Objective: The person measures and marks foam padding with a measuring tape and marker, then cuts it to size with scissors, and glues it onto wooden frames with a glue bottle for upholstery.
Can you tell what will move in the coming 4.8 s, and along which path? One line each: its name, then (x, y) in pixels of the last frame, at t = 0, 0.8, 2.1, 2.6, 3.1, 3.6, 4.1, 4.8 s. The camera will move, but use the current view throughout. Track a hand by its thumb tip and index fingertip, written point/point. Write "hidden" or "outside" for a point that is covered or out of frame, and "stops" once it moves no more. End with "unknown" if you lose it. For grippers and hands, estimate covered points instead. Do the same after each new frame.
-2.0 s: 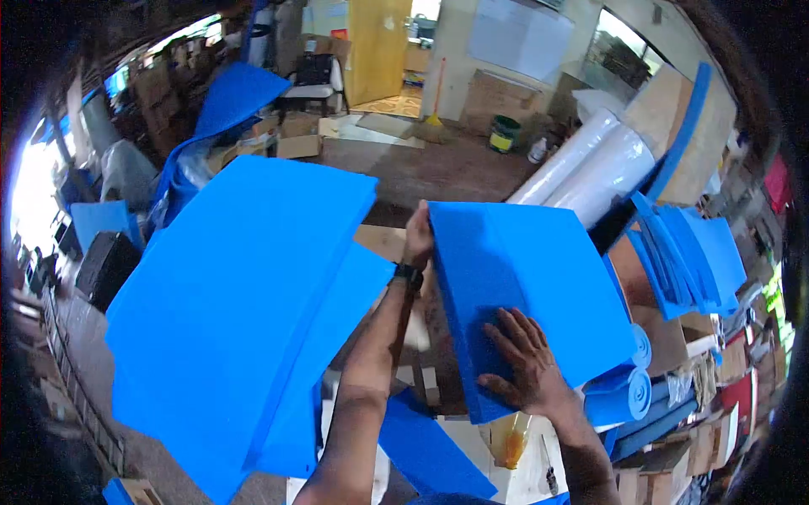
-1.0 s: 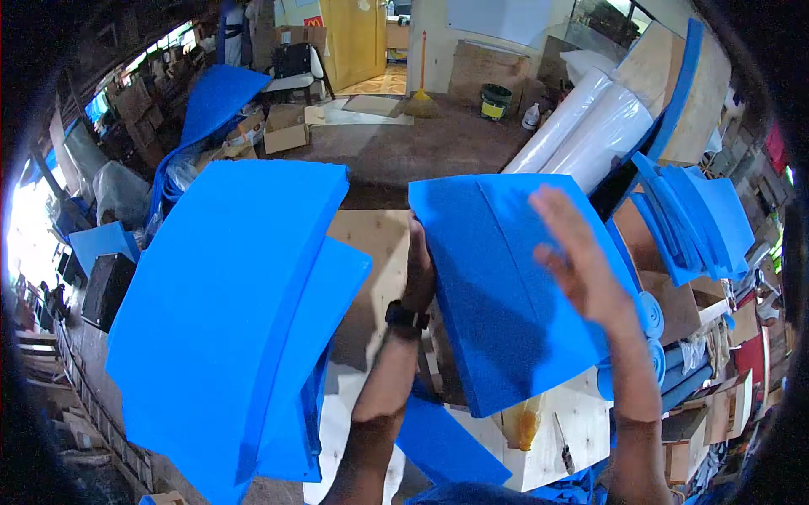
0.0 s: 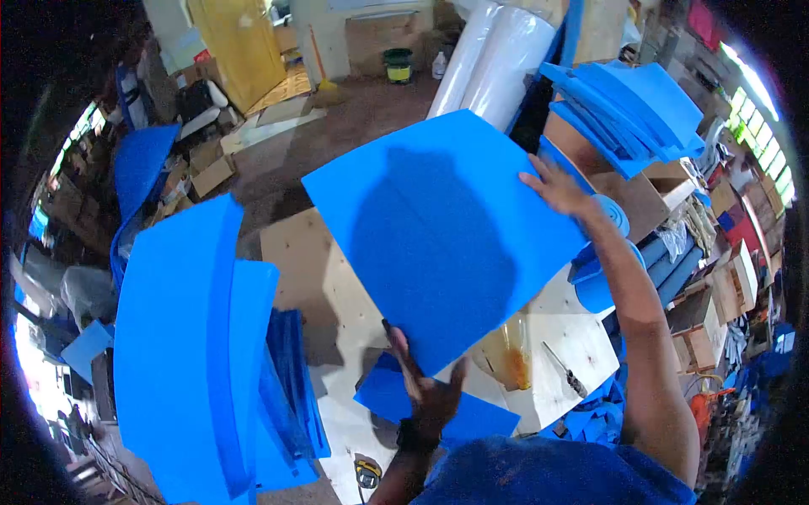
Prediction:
wooden box frame covered with blue foam: (442, 240) (468, 248) (483, 254) (419, 242) stops
plastic bottle of amber glue: (508, 353) (508, 353) (577, 313) (572, 304) (575, 347) (640, 345) (668, 371) (567, 279)
narrow blue foam strip: (436, 407) (436, 407) (436, 407) (436, 407) (447, 459) (601, 410) (564, 357) (558, 356)
left hand: (451, 360)/(391, 329) (441, 357)/(417, 345) (414, 345)/(385, 317) (349, 353)/(338, 347) (399, 476)/(364, 460) (529, 443)/(501, 417) (508, 380)/(490, 375) (307, 334)/(320, 313)
right hand: (513, 175)/(518, 155) (594, 219)/(565, 214) (575, 332)/(570, 329) (587, 306)/(561, 309) (584, 355)/(559, 356) (637, 355)/(622, 357) (671, 372)/(661, 366) (586, 285)/(572, 264)

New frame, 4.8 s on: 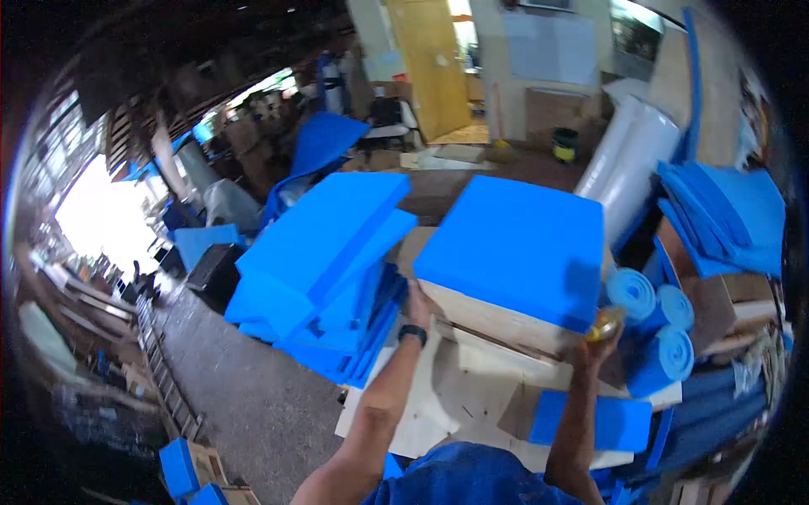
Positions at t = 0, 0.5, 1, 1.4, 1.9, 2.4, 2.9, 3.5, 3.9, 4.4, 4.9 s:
wooden box frame covered with blue foam: (512, 259) (507, 284) (500, 298) stops
plastic bottle of amber glue: (605, 324) (609, 332) (650, 350) (659, 401) (710, 452) hidden (688, 352) (455, 227) (442, 192) (425, 168) (395, 173)
thick blue foam sheet: (322, 231) (322, 231) (322, 231) (330, 230) (482, 188) (605, 437) (577, 434) stops
square blue foam sheet: (360, 263) (360, 263) (360, 263) (360, 263) (360, 263) (360, 263) (360, 263) (360, 263) (318, 259) (289, 262) (306, 264)
left hand: (411, 280)/(426, 277) (401, 341)/(420, 333) (324, 347)/(317, 334) (274, 256)/(256, 247) (322, 272)/(310, 240) (563, 430)/(562, 400) (439, 406)/(438, 398) (396, 322)/(401, 315) (358, 238)/(376, 232) (335, 222)/(348, 218) (420, 353)/(412, 340)
right hand: (616, 328)/(613, 312) (600, 342)/(632, 327) (670, 347)/(656, 331) (671, 407)/(661, 387) (712, 468)/(708, 443) unknown

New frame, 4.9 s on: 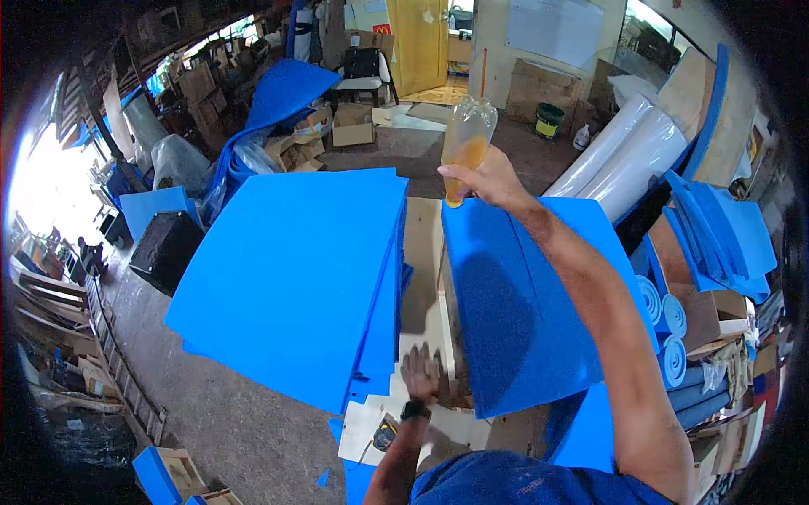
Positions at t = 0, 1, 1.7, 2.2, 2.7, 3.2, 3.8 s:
plastic bottle of amber glue: (466, 148) (474, 145) (601, 157) (646, 202) (702, 338) (547, 417) (665, 372)
right hand: (444, 171)/(455, 158) (454, 167)/(466, 167) (588, 166)/(600, 161) (632, 211)/(638, 210) (675, 340)/(683, 329) (542, 432)/(570, 386) (628, 386)/(636, 369)

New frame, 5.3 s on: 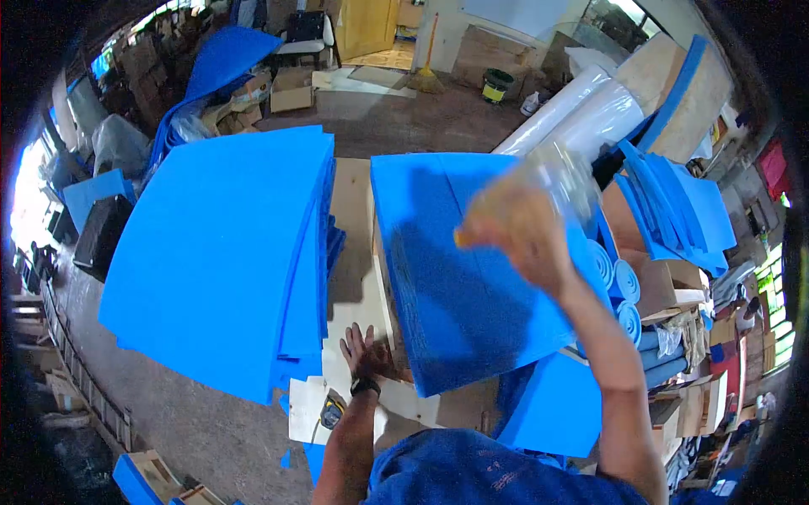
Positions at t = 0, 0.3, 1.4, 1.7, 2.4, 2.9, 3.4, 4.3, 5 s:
plastic bottle of amber glue: (531, 196) (424, 125) (612, 221) (497, 125) (562, 175) (628, 261) (579, 339) (653, 305) (145, 146)
square blue foam sheet: (212, 259) (212, 259) (212, 259) (212, 259) (212, 259) (212, 259) (212, 259) (181, 240) (248, 283)
right hand: (473, 240)/(468, 224) (416, 150)/(432, 141) (582, 243)/(584, 217) (484, 163)/(487, 155) (540, 212)/(541, 196) (610, 280)/(622, 250) (535, 344)/(527, 309) (647, 309)/(639, 286) (112, 212)/(155, 141)

